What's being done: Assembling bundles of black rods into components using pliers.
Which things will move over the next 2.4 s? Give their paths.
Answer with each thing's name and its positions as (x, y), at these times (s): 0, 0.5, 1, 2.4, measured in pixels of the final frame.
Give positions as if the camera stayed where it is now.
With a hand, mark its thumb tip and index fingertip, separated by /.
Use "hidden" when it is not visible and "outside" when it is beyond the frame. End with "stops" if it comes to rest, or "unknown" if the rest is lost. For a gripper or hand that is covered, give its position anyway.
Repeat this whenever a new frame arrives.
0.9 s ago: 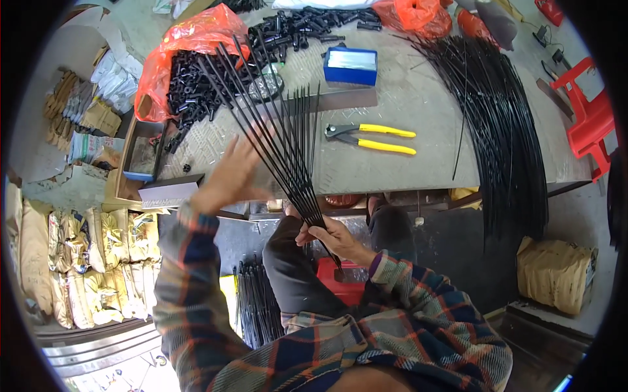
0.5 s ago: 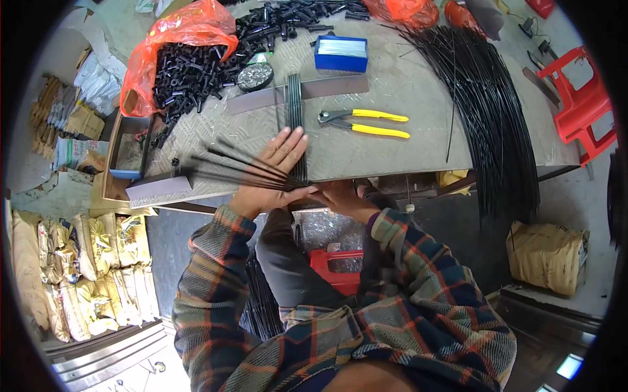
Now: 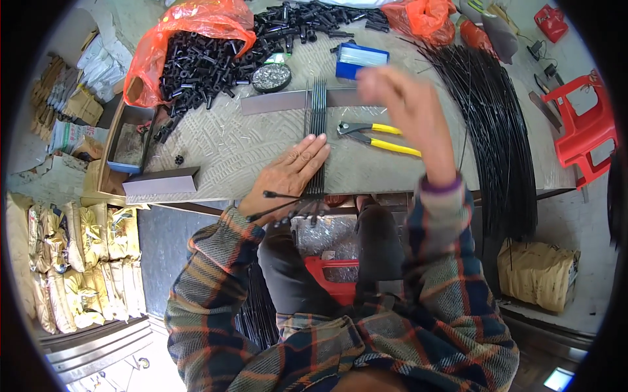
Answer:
left hand: (319, 194)/(327, 146) (304, 177)/(329, 145) (300, 175)/(323, 143) (325, 191)/(326, 141)
right hand: (373, 90)/(369, 83) (367, 51)/(368, 53) (333, 83)/(327, 81) (331, 80)/(326, 76)

